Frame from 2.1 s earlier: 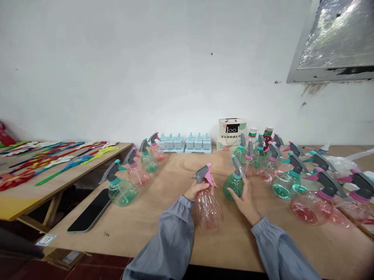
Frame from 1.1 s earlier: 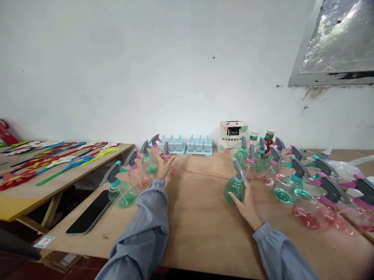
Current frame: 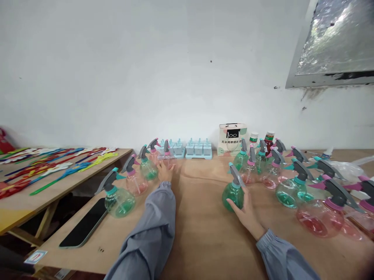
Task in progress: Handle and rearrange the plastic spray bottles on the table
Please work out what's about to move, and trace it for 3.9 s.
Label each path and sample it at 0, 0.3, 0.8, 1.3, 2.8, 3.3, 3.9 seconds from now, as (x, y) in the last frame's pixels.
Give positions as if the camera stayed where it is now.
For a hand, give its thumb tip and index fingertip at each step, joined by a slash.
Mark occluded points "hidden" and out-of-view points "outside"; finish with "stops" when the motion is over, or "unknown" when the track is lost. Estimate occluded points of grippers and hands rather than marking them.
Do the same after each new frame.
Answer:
green spray bottle: (234, 191) (233, 193) (228, 193) (213, 200) (211, 219) (212, 223) (212, 223)
pink spray bottle: (250, 169) (250, 169) (250, 169) (250, 169) (242, 188) stops
left hand: (174, 165)/(163, 161) (175, 161)/(165, 159) (200, 175)/(197, 164) (216, 189)/(210, 173) (213, 194)/(217, 190) (218, 198)/(224, 191) (214, 196)/(219, 190)
right hand: (230, 199)/(238, 185) (229, 201)/(237, 186) (225, 201)/(235, 185) (225, 201)/(237, 182) (232, 196)/(246, 181) stops

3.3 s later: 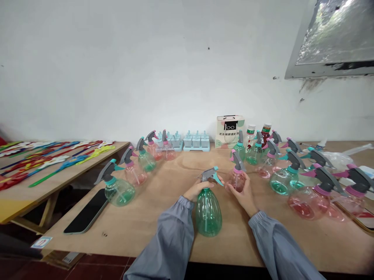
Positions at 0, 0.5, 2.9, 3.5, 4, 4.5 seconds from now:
green spray bottle: (209, 207) (209, 207) (161, 157) stops
pink spray bottle: (237, 177) (238, 177) hidden (201, 189) (203, 198) (205, 205)
green spray bottle: (238, 147) (238, 147) (238, 147) (237, 150) (234, 167) (234, 185)

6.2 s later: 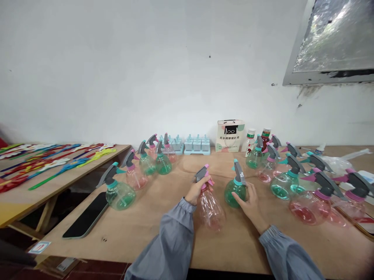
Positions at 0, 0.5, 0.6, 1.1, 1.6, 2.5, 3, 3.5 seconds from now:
pink spray bottle: (210, 204) (206, 198) (198, 191) (155, 180) (152, 176) (158, 174) stops
green spray bottle: (236, 189) (236, 189) (236, 189) (236, 188) (235, 188) (221, 194) (212, 196) (211, 202)
pink spray bottle: (311, 203) (311, 203) (311, 203) (311, 203) (311, 203) (311, 203) (281, 199) (261, 197)
left hand: (212, 176)/(213, 180) (210, 174)/(210, 169) (201, 170)/(199, 163) (161, 165)/(155, 163) (163, 174)/(151, 169) (231, 192)/(216, 169) (217, 178)/(213, 170) (212, 181)/(215, 175)
right hand: (234, 191)/(239, 181) (234, 191)/(239, 182) (234, 191)/(239, 182) (234, 191)/(240, 182) (233, 191)/(239, 182) (218, 202)/(223, 185) unknown

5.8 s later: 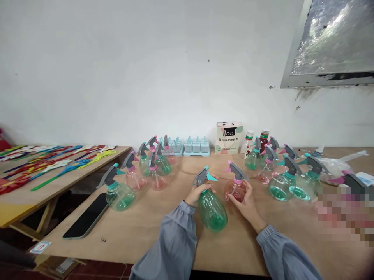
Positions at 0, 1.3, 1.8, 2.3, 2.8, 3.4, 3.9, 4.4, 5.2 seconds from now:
green spray bottle: (211, 204) (147, 191) stops
pink spray bottle: (236, 187) (236, 186) (226, 190) (204, 191) (207, 193) (209, 195) (209, 197) (208, 198) (189, 183)
green spray bottle: (283, 182) (283, 182) (283, 182) (283, 182) (267, 183) (242, 183) stops
left hand: (211, 185)/(214, 179) (147, 176)/(125, 174) (219, 190)/(207, 172) (207, 173)/(202, 163) (207, 171)/(207, 168) (206, 172)/(207, 173) (204, 171)/(205, 175) (206, 175)/(205, 177) (197, 168)/(192, 165)
right hand: (229, 194)/(243, 179) (230, 194)/(242, 179) (221, 198)/(229, 181) (276, 183)/(303, 181) (258, 183)/(276, 178) (237, 186)/(249, 177) stops

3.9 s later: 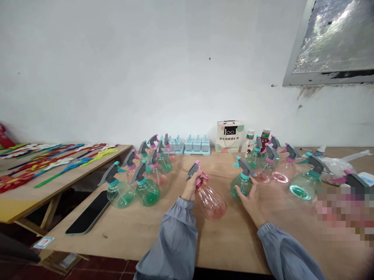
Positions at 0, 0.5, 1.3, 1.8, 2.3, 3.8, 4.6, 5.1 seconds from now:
pink spray bottle: (209, 195) (208, 196) (189, 181) (187, 176) (183, 155) (181, 149) stops
green spray bottle: (242, 182) (242, 182) (242, 182) (241, 182) (241, 184) (203, 192) (206, 201) (206, 204)
pink spray bottle: (265, 167) (265, 167) (265, 167) (265, 167) (265, 167) (265, 167) (246, 174) (244, 177)
left hand: (204, 170)/(205, 174) (206, 173)/(205, 175) (197, 166)/(193, 164) (195, 186)/(182, 168) (188, 162)/(180, 154) (207, 174)/(204, 168) (203, 185)/(206, 175) (204, 187)/(210, 178)
right hand: (237, 186)/(249, 176) (237, 186)/(249, 176) (237, 186)/(249, 176) (236, 186)/(247, 176) (236, 187)/(247, 176) (256, 169)/(277, 164) (239, 180)/(255, 171) (238, 182)/(253, 172)

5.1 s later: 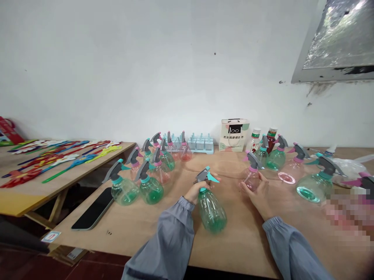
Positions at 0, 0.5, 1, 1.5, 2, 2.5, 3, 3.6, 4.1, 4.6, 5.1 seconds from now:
green spray bottle: (211, 205) (214, 208) (213, 207) (201, 189) (186, 178) (180, 161) (182, 158) stops
pink spray bottle: (252, 177) (251, 177) (251, 177) (250, 177) (249, 177) (246, 178) (242, 179) (206, 188) (208, 196) (210, 199) (210, 204)
green spray bottle: (262, 153) (262, 153) (262, 153) (262, 153) (262, 153) (262, 153) (262, 153) (259, 156) (252, 162) (240, 185) (241, 185)
left hand: (208, 186)/(214, 178) (208, 186)/(212, 181) (208, 186)/(211, 181) (204, 176)/(205, 167) (195, 171)/(176, 157) (185, 161)/(176, 156) (192, 159)/(181, 154) (213, 177)/(209, 165) (212, 177)/(215, 172) (212, 180)/(217, 174) (211, 184)/(217, 179)
right hand: (243, 182)/(258, 172) (243, 183)/(258, 171) (242, 183)/(257, 171) (242, 183)/(257, 171) (242, 183)/(256, 171) (239, 184)/(252, 172) (235, 186)/(248, 174) (254, 161)/(264, 159) (247, 163)/(261, 160) (236, 190)/(249, 179) (237, 190)/(249, 179)

